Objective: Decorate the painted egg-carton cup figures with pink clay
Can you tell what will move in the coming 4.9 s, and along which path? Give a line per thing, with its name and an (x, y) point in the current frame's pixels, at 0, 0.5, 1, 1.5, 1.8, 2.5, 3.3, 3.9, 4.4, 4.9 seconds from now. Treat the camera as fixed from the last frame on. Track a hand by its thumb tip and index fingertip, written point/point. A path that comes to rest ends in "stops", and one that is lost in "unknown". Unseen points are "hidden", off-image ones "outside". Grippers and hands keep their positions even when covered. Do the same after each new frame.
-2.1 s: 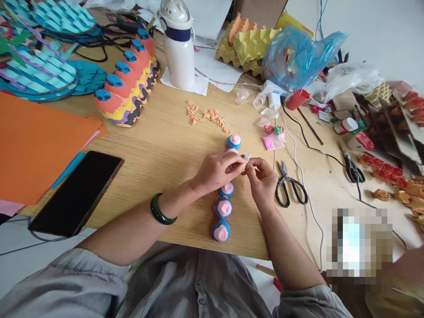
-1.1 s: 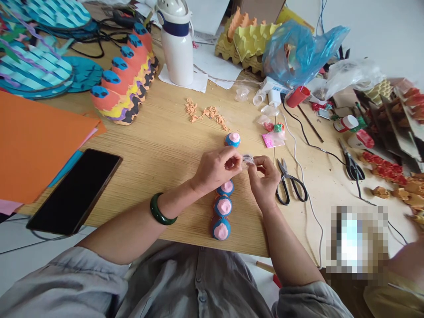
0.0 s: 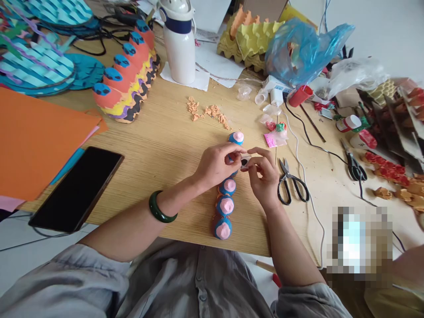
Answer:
small clear plastic wrapper: (245, 159) (244, 157) (245, 157) (244, 156) (243, 157) (243, 151) (246, 155) (245, 153) (242, 148) (242, 151)
small lump of black clay: (244, 162) (245, 160) (246, 159) (246, 158) (251, 157) (250, 157) (246, 161) (247, 158) (253, 156) hidden
left hand: (238, 158)/(246, 153) (238, 153)/(246, 149) (244, 154)/(250, 145) (238, 154)/(251, 143) (239, 153)/(250, 148) (240, 148)/(247, 144) (242, 153)/(250, 148) (243, 151)/(249, 147) (241, 146)/(245, 141) (244, 149)/(247, 145)
right hand: (249, 163)/(246, 165) (243, 168)/(236, 161) (250, 162)/(249, 156) (245, 163)/(246, 156) (250, 159)/(250, 157) (251, 159)/(252, 155) (248, 161)/(248, 158) (249, 161)/(249, 158) (254, 158)/(253, 151) (259, 154)/(255, 156)

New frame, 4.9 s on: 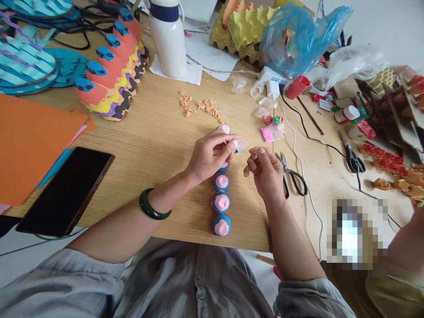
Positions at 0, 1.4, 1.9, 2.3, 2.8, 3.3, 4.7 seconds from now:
small clear plastic wrapper: (237, 146) (241, 160) (246, 158) (243, 159) (245, 162) (243, 154) (247, 151)
left hand: (238, 143)/(242, 139) (235, 153)/(241, 155) (244, 155)/(243, 156) (244, 154)/(244, 154) (245, 157)/(245, 157) (241, 150)/(242, 150) (241, 151)/(249, 143)
right hand: (255, 149)/(250, 150) (248, 154)/(243, 157) (257, 148)/(251, 146) (252, 157)/(251, 151) (259, 152)/(256, 152) (262, 147)/(261, 144) (250, 150)/(251, 155)

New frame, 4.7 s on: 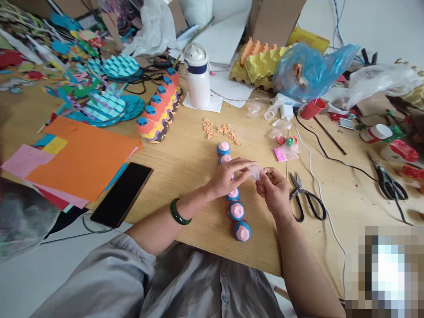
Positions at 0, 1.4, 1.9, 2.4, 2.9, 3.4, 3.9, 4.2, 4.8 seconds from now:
small clear plastic wrapper: (256, 172) (251, 174) (259, 166) (267, 128) (264, 124) stops
left hand: (250, 172)/(258, 165) (250, 175)/(260, 161) (245, 163)/(250, 156) (243, 164)/(251, 163) (228, 148)/(232, 141) (247, 163)/(251, 160) (243, 162)/(248, 159) (253, 176)/(258, 167) (254, 178)/(261, 167)
right hand: (259, 171)/(261, 175) (253, 174)/(255, 181) (260, 169)/(260, 181) (264, 130)/(272, 134) (262, 153)/(263, 151) (259, 171)/(260, 172) (259, 175)/(259, 171) (256, 169)/(257, 179) (256, 169)/(252, 182)

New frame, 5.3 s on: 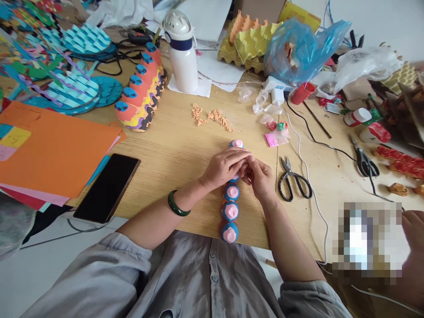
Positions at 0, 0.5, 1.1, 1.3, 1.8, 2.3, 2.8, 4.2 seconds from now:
left hand: (245, 160)/(253, 155) (247, 154)/(237, 166) (244, 153)/(245, 159) (251, 165)/(248, 162) (248, 162)/(250, 158) stops
right hand: (250, 155)/(243, 172) (249, 161)/(247, 153) (251, 159)/(247, 165) (253, 157)/(250, 169) (251, 156)/(248, 167) (251, 156)/(248, 167) (250, 158)/(248, 161) (251, 158)/(249, 161)

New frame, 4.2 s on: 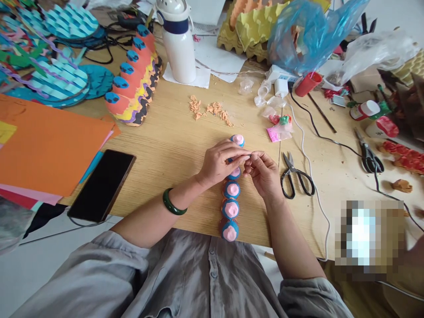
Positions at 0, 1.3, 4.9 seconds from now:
small lump of black clay: (250, 156) (220, 134) hidden
blue egg-carton strip with pink clay: (233, 184) (232, 183) (252, 158)
orange egg-carton strip with blue clay: (131, 72) (131, 72) (233, 134)
yellow egg-carton strip with pink clay: (139, 91) (139, 91) (224, 152)
left hand: (248, 156)/(253, 152) (221, 131)/(223, 131) (214, 139)/(221, 138)
right hand: (253, 155)/(251, 157) (237, 164)/(240, 155) (232, 157)/(232, 142)

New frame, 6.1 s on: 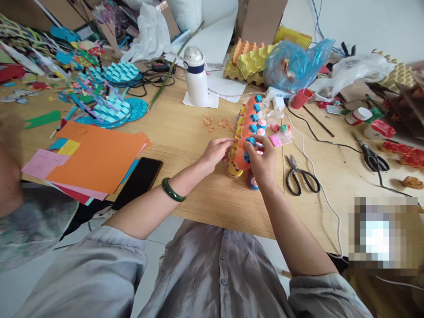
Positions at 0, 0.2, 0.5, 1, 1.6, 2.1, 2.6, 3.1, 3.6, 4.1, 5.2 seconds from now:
orange egg-carton strip with blue clay: (249, 131) (253, 128) (214, 136) (190, 144) (182, 147) stops
yellow egg-carton strip with pink clay: (237, 144) (237, 144) (237, 144) (237, 144) (246, 131) (212, 139) (205, 146) stops
purple egg-carton strip with orange clay: hidden hidden hidden hidden (239, 141) (239, 141) (239, 141) (238, 140) (247, 135) (270, 119) (260, 148)
left hand: (235, 143)/(240, 144) (227, 143)/(234, 141) (209, 129)/(207, 145) (195, 144)/(189, 153) (188, 138)/(176, 134) (197, 137)/(195, 137) (211, 141)/(212, 141) (229, 156)/(229, 157) (231, 157)/(230, 159) (250, 171)/(246, 156) (230, 181)/(231, 168)
right hand: (247, 143)/(249, 138) (247, 143)/(249, 136) (209, 157)/(209, 149) (217, 156)/(218, 145) (252, 154)/(254, 137) (217, 171)/(211, 154) (227, 169)/(225, 154) (237, 164)/(239, 149) (250, 152)/(254, 143) (282, 146)/(289, 138) (256, 179)/(258, 170)

